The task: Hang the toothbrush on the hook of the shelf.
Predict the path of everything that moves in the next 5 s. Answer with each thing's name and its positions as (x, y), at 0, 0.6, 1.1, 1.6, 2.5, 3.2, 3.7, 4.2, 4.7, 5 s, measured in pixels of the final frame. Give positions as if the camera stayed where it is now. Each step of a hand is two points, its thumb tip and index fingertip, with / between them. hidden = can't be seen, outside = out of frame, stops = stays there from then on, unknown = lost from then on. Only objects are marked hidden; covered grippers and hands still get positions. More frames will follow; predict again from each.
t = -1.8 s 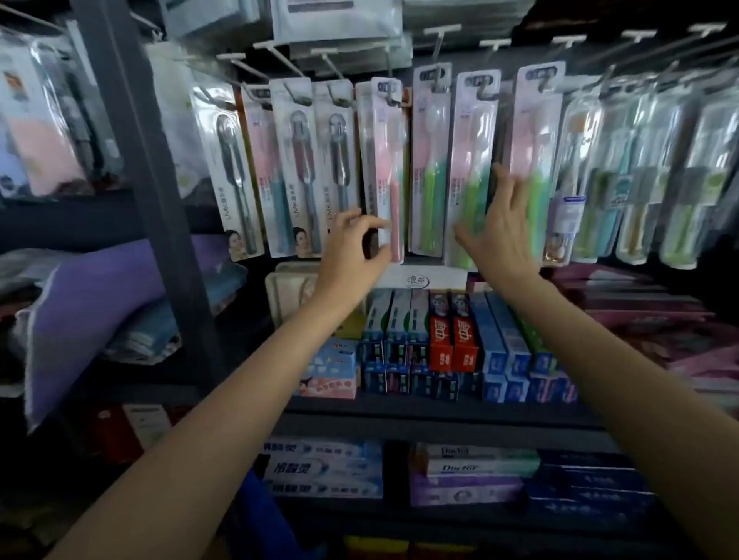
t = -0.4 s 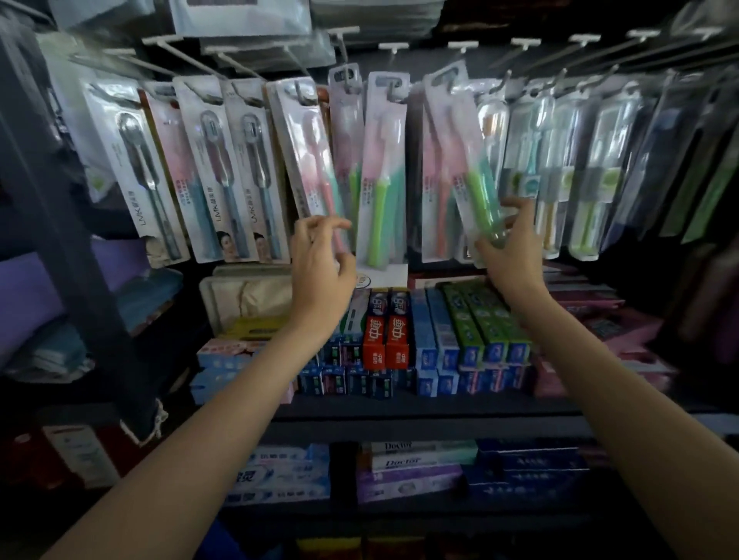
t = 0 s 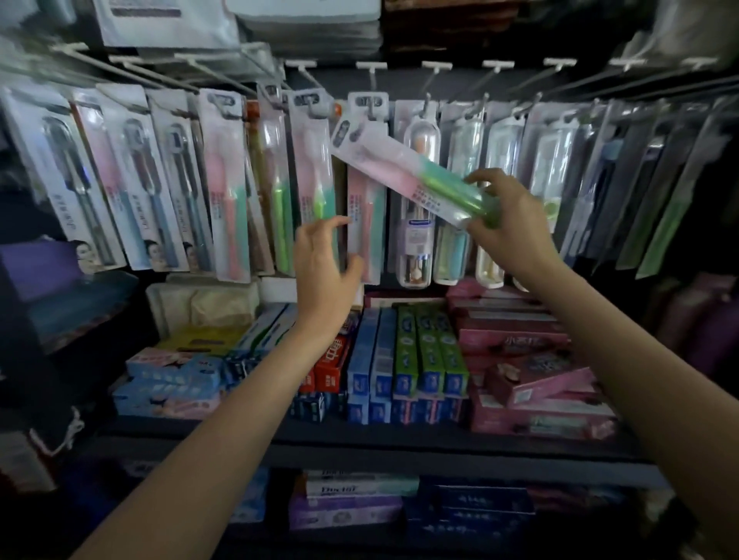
green toothbrush in pink pack: (418, 179) (524, 210) (600, 195) (571, 189) (554, 182) stops
green toothbrush in pink pack: (314, 179) (314, 179) (314, 179) (314, 179) (325, 187) (377, 183) (536, 212) (520, 217) (504, 215) (487, 219)
green toothbrush in pink pack: (275, 181) (275, 181) (275, 181) (275, 181) (275, 181) (272, 166) (293, 174) stops
left hand: (351, 251)/(345, 218) (415, 238)/(410, 200) (422, 236)/(426, 188) (352, 220)/(336, 179) (343, 230)/(309, 184) (305, 215)/(270, 180) (331, 188)/(282, 180) (335, 191)/(277, 174) (329, 183)/(270, 165) (326, 175)/(269, 164)
right hand: (470, 217)/(468, 175) (543, 265)/(565, 251) (602, 242)/(620, 237) (545, 244)/(559, 224) (329, 197)/(353, 158) (395, 189)/(376, 155) (544, 209)/(558, 192) (527, 211)/(540, 196) (506, 211)/(521, 193) (494, 212)/(509, 196)

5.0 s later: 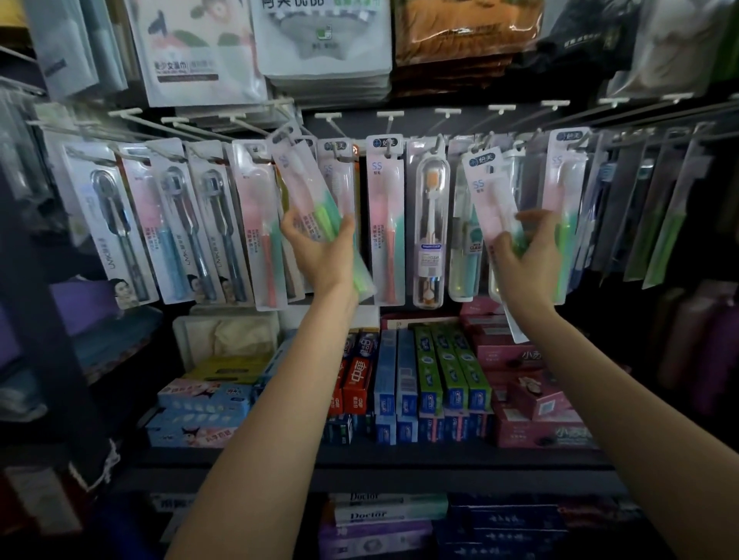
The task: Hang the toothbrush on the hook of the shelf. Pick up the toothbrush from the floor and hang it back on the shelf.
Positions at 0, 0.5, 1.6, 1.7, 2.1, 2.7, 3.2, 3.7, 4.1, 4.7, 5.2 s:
green toothbrush in pink pack: (500, 240) (482, 242) (493, 249) (522, 246) (585, 213) (569, 215) hidden hidden hidden hidden hidden
green toothbrush in pink pack: (322, 212) (322, 212) (360, 235) (405, 233) (497, 222) (538, 229) (559, 228) (566, 231) stops
left hand: (351, 209)/(299, 202) (350, 212)/(300, 205) (378, 281)/(334, 242) (416, 278)/(377, 234) (507, 265)/(472, 215) (553, 270)/(512, 219) (588, 253)/(529, 205) (592, 254)/(543, 198) (436, 353)/(423, 321) outside outside
right hand: (506, 234)/(518, 219) (489, 235)/(499, 220) (493, 248)/(510, 229) (520, 244)/(539, 222) (594, 206)/(600, 184) (597, 212)/(612, 189) (576, 188)/(578, 161) (599, 202)/(595, 187) (473, 287)/(474, 268) outside outside

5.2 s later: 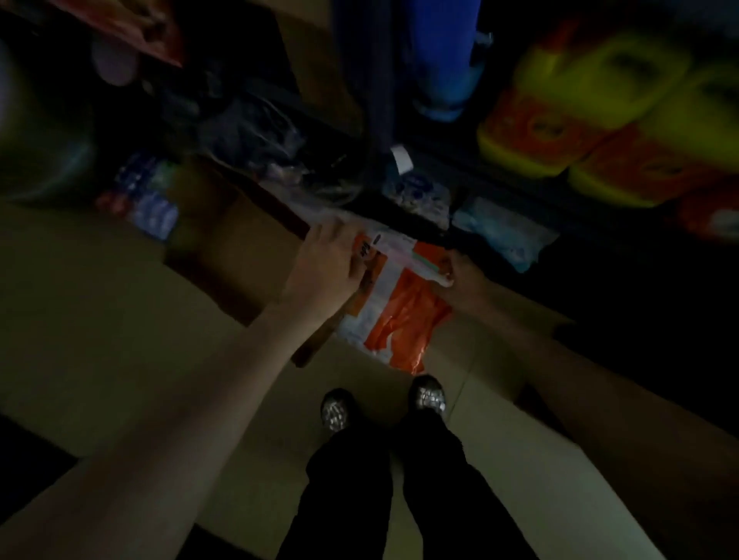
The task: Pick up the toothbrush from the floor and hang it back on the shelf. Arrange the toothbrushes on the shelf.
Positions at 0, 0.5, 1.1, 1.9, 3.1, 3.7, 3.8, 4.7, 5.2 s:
left hand: (358, 257)/(358, 229) (389, 257)/(394, 246) unknown

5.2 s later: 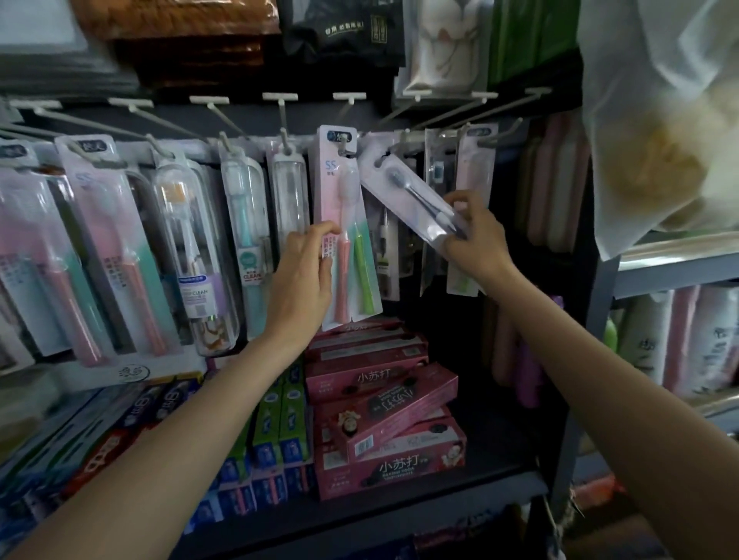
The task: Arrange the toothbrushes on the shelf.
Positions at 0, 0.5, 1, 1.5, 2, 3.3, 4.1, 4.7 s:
blue toothbrush in lavender pack: (423, 209) (485, 290) (479, 297) (497, 263) (503, 269) (453, 209) (438, 212) (438, 212)
gray toothbrush in white pack: (436, 185) (436, 185) (436, 185) (436, 185) (441, 213) (401, 239) (411, 248) (411, 238)
green toothbrush in pink pack: (472, 202) (472, 202) (472, 202) (472, 202) (472, 202) (472, 202) (497, 192) (499, 196)
left hand: (325, 255)/(335, 226) (333, 254)/(344, 229) (359, 249)/(370, 204) (423, 242)/(421, 209) (416, 227)/(426, 186) (375, 254)/(393, 184) (384, 260)/(396, 196) (388, 257)/(398, 188)
right hand: (444, 233)/(445, 202) (480, 280)/(484, 271) (473, 289)/(479, 275) (491, 268)/(495, 248) (495, 272)/(511, 241) (454, 205)/(458, 192) (478, 219)/(470, 202) (473, 220)/(493, 201)

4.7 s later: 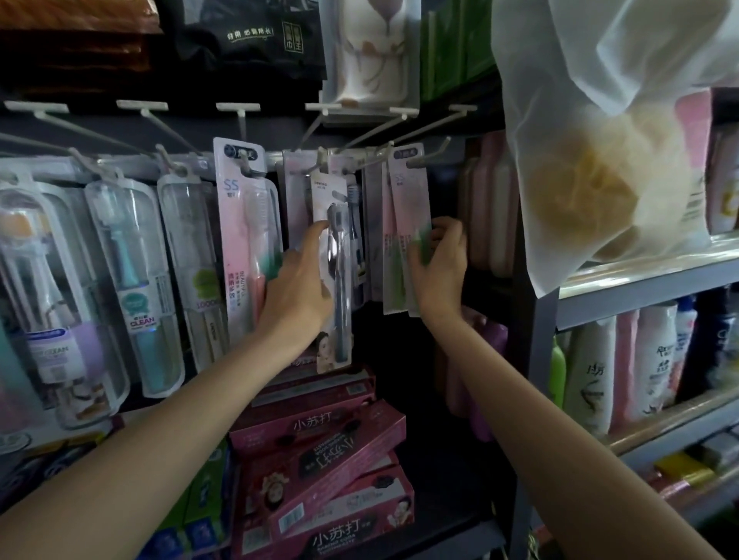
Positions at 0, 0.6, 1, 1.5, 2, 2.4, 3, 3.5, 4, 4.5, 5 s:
gray toothbrush in white pack: (333, 271) (332, 272) (352, 275) (378, 241) (367, 235) (347, 244) (347, 244) (347, 244) hidden hidden hidden
dark toothbrush in lavender pack: (299, 214) (299, 214) (299, 214) (299, 214) (299, 214) (298, 243) (350, 248) (381, 253) (356, 240) stops
green toothbrush in pink pack: (411, 229) (413, 228) (428, 234) (434, 232) (388, 230) (388, 230) (388, 230) (388, 230) (388, 230) (388, 230) (410, 232)
left hand: (316, 290)/(322, 213) (319, 290)/(329, 218) (338, 284)/(332, 204) (361, 257)/(339, 181) (335, 282)/(347, 229) (266, 282)/(226, 238) (250, 287)/(228, 230) stops
right hand: (411, 245)/(432, 224) (425, 250)/(445, 215) (454, 254)/(455, 198) (452, 252)/(449, 200) (433, 253)/(428, 230) (299, 284)/(329, 256) (367, 258)/(366, 218) (399, 258)/(403, 238) (351, 258)/(349, 241) (417, 248)/(438, 234) (423, 255)/(440, 221)

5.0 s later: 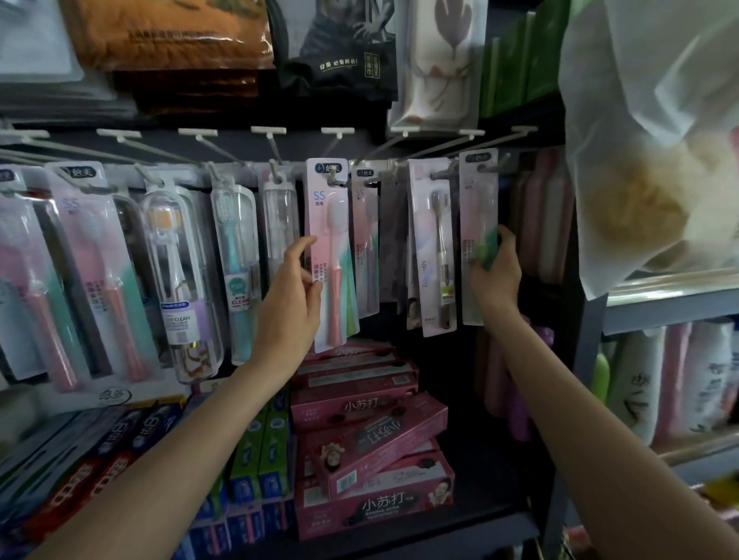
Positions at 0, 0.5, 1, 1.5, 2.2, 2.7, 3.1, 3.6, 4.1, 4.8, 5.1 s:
green toothbrush in pink pack: (479, 237) (484, 245) (485, 238) (389, 264) (369, 241) stops
green toothbrush in pink pack: (449, 239) (449, 239) (449, 239) (449, 239) (449, 239) (470, 236) (491, 239) (482, 243) (497, 239) (480, 243) (407, 255)
right hand: (474, 259)/(492, 228) (486, 263)/(505, 225) (491, 248)/(499, 228) (401, 269)/(408, 230) (460, 246)/(471, 239) (475, 248)/(490, 221) (504, 246)/(503, 222) (484, 257)/(496, 228) (501, 268)/(520, 225) (484, 273)/(501, 240) (427, 289)/(435, 257)

